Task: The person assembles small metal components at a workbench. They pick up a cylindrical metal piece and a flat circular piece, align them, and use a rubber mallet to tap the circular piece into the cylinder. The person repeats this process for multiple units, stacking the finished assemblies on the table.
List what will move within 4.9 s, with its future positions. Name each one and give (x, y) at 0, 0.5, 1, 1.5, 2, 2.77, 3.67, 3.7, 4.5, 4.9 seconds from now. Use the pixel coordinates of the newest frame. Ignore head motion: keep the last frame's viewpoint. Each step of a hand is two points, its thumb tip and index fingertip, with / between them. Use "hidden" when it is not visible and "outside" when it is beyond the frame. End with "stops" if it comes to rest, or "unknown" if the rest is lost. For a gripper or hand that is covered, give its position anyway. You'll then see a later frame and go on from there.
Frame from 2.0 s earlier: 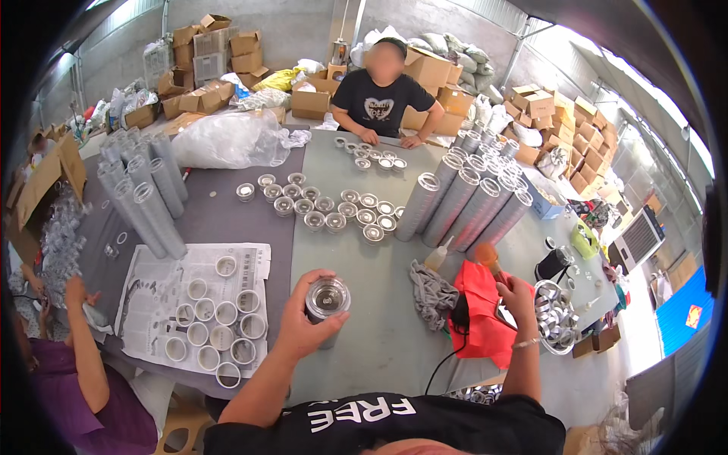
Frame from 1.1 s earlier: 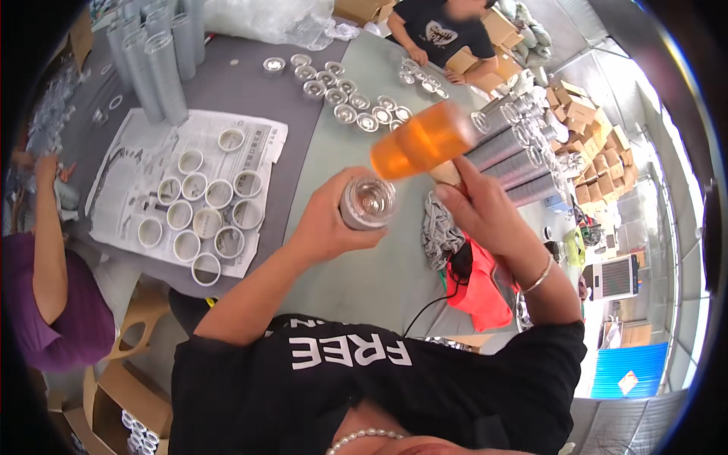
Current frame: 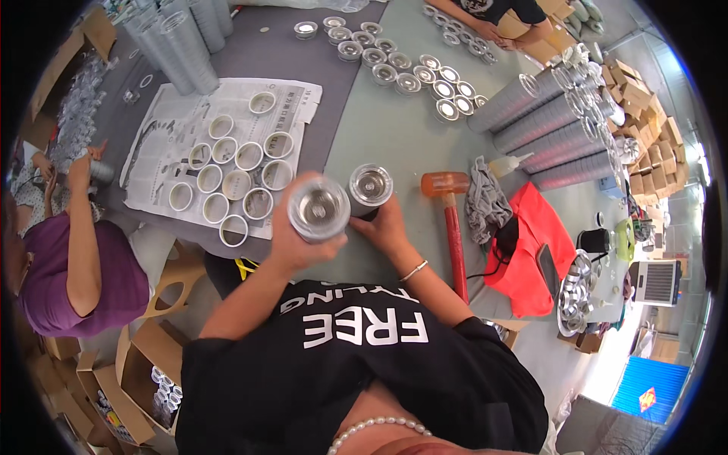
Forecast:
orange rubber mallet with red handle: (446, 188) (446, 188) (445, 188) (495, 195) (450, 173) (428, 234) stops
stack of silver lids: (318, 210) (417, 202) (378, 231) (385, 225) (387, 218) (376, 223) (377, 211) (374, 226) (379, 156) (326, 166)
left hand: (340, 243)/(321, 184) (342, 270)/(298, 168) (398, 270)/(389, 193) (397, 268)/(385, 193) (396, 260)/(386, 191) (353, 258)/(345, 219) (366, 268)/(362, 226) (366, 259)/(360, 220) (312, 206)/(283, 155) (342, 174)/(271, 97)
right hand: (349, 220)/(365, 185) (368, 249)/(383, 196) (443, 214)/(465, 195) (505, 229)/(494, 210) (473, 228)/(486, 207) (441, 247)/(459, 227) (387, 223)/(372, 153) (380, 262)/(362, 185) (478, 110)/(449, 100) (376, 217)/(373, 175)

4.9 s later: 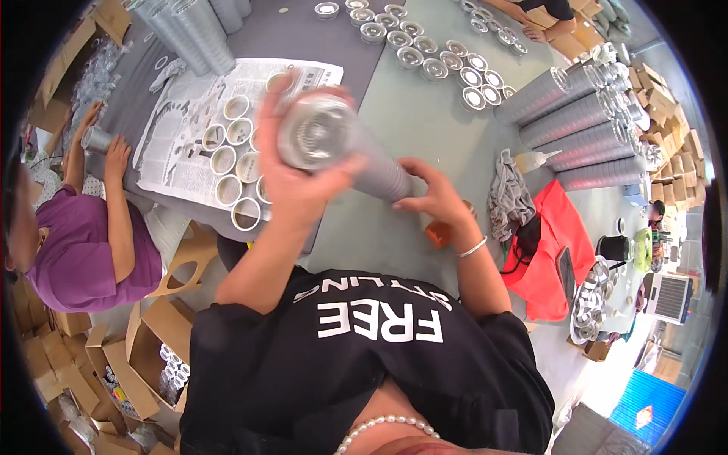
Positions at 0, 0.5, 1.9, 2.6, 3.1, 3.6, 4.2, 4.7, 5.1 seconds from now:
stack of silver lids: (347, 150) (440, 149) (416, 172) (416, 172) (416, 172) (407, 182) (398, 185) stops
round silver lid with clear insert: hidden hidden (392, 78) (432, 97) stops
round silver lid with clear insert: hidden hidden (375, 119) (403, 76) stops
round silver lid with clear insert: hidden hidden hidden hidden (389, 114) (385, 105) (368, 116) (374, 113) (374, 113)
round silver lid with clear insert: hidden hidden hidden hidden hidden (393, 125) (400, 101) stops
left hand: (362, 160)/(288, 75) (450, 194)/(433, 124) (379, 139)/(368, 103) (401, 214)/(411, 133) (397, 146)/(381, 94) (393, 125)/(376, 94) (373, 141)/(360, 102) (381, 138)/(366, 103) (378, 143)/(366, 114)
right hand: (396, 206)/(396, 161) (441, 181)/(458, 102) (377, 91)/(390, 64) (448, 174)/(442, 107) (438, 151)/(449, 127) (410, 207)/(414, 152) (444, 187)/(458, 156) (451, 120)/(470, 109) (443, 110)/(462, 96)

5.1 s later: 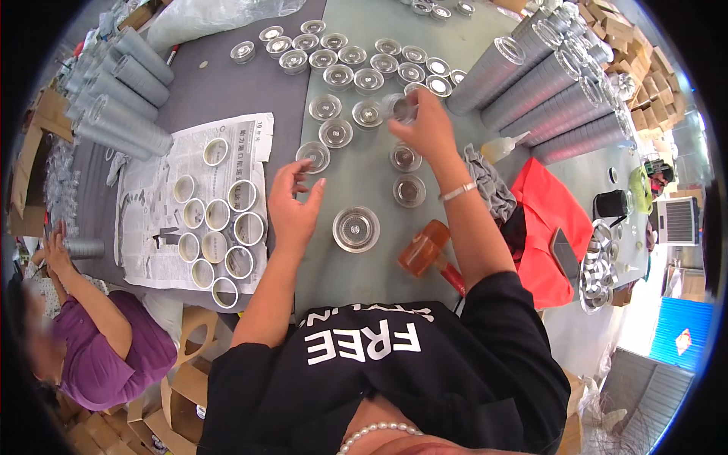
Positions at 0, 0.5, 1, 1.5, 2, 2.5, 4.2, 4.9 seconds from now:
round silver lid with clear insert: hidden hidden hidden (380, 213) (394, 229) (385, 231) (400, 225) hidden
round silver lid with clear insert: hidden hidden hidden hidden (324, 237) (328, 264) (376, 245) (387, 97)
left hand: (326, 186)/(306, 158) (328, 218)/(321, 176) (363, 251)/(349, 195) (331, 269)/(308, 224) (340, 260)/(313, 210) (335, 293)/(315, 233) (358, 258)/(319, 195) (377, 115)/(350, 59)
right hand: (387, 124)/(405, 100) (359, 259)/(344, 208) (366, 183)/(363, 147) (382, 241)/(378, 196) (380, 247)/(382, 199) (351, 296)/(332, 235) (379, 253)/(400, 184) (380, 102)/(413, 77)

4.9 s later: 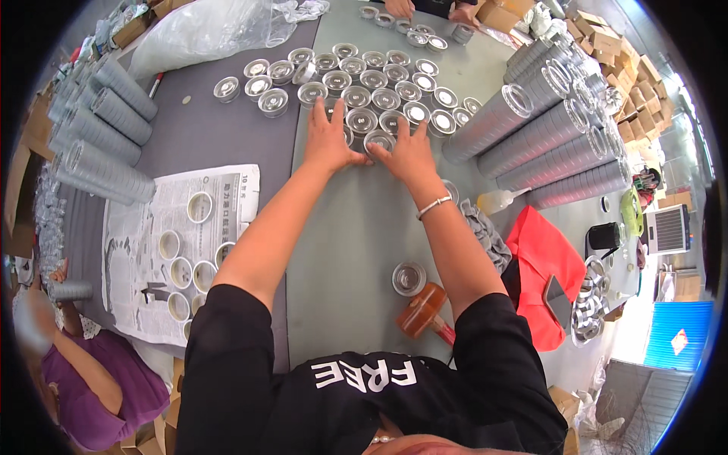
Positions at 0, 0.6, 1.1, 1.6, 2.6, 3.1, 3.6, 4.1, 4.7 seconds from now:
stack of silver lids: hidden hidden (107, 173) (123, 162) (385, 269) (351, 376) (362, 365) stops
black smartphone: hidden hidden hidden hidden hidden (90, 237) (90, 237) (204, 143) (365, 77)
round silver lid with clear insert: (379, 143) (390, 121) hidden hidden hidden hidden hidden hidden hidden
left hand: (369, 163)/(340, 101) (359, 150)/(324, 104) (214, 120)/(179, 121) (160, 167)/(140, 190) (370, 313)/(348, 280) (150, 258)/(142, 262) (140, 168)/(144, 166) (206, 164)/(194, 133) (361, 98)/(337, 76)
right hand: (372, 149)/(407, 120) (424, 197)/(443, 178) (420, 166)/(440, 154) (453, 242)/(460, 223) (374, 359)/(395, 283) (373, 398)/(395, 291) (438, 349)/(467, 255) (431, 301)/(460, 237) (436, 300)/(462, 255)

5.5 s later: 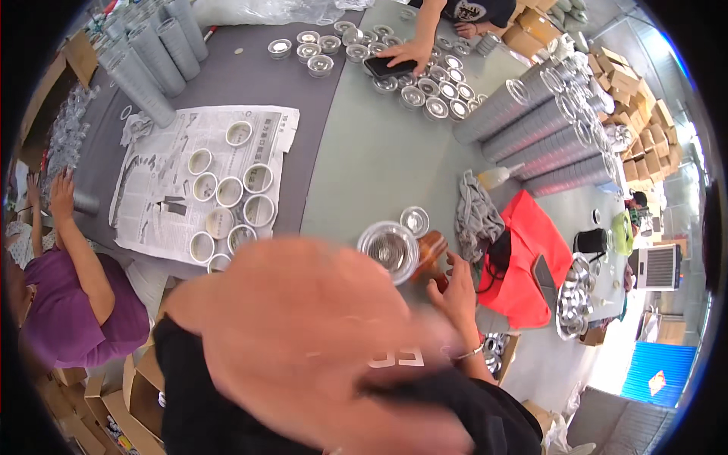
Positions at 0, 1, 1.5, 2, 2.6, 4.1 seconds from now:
orange rubber mallet with red handle: (430, 253) (483, 232) (632, 197) (455, 190) stops
stack of silver lids: (387, 251) (396, 239) (390, 241) (375, 253) (375, 265) (368, 256)
left hand: (410, 354)/(433, 289) (407, 272)/(397, 207) (406, 276)/(397, 213) (390, 286)/(380, 222) (381, 298)/(384, 232) (378, 253)/(375, 230)
right hand: (435, 280)/(450, 254) (503, 270)/(502, 243) (505, 265)/(511, 264) (460, 209)/(470, 196) (369, 235)/(361, 203) (356, 252)/(371, 221)

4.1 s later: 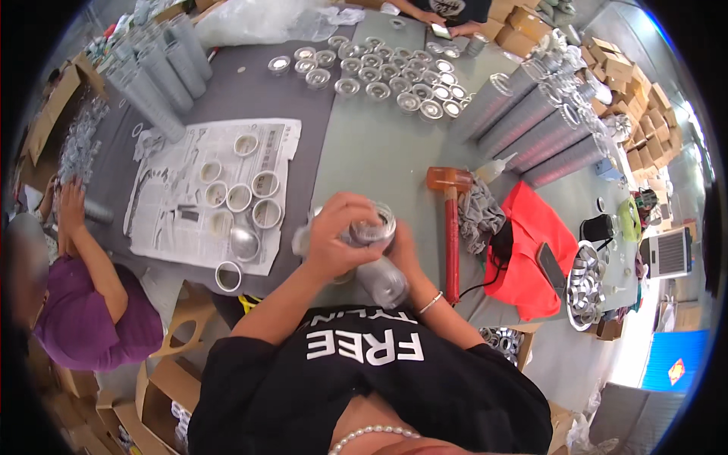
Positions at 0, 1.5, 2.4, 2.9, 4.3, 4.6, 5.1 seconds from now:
stack of silver lids: (373, 250) (384, 277) (384, 277) (384, 277) (384, 277) (383, 279) (374, 270)
round silver lid with clear insert: hidden (277, 232) (367, 201) (372, 178) (381, 150) stops
round silver lid with clear insert: hidden (343, 174) (343, 174) (343, 174) (357, 133) (354, 126) (354, 126)
round silver lid with clear insert: hidden hidden (402, 176) (402, 158) stops
round silver lid with clear insert: hidden hidden (425, 223) (423, 210) (417, 137) stops
round silver lid with clear insert: hidden hidden hidden hidden hidden (405, 289) (409, 231)
left hand: (380, 242)/(375, 219) (285, 249)/(291, 206) (368, 222)/(356, 190) (357, 192)/(356, 176) (352, 150)/(346, 134) (362, 160)/(351, 134) (358, 190)/(351, 187)
right hand: (363, 250)/(375, 220) (349, 262)/(347, 208) (411, 197)/(421, 167) (415, 221)/(427, 197) (404, 300)/(404, 262) (402, 306)/(401, 272) (404, 243)/(414, 213)

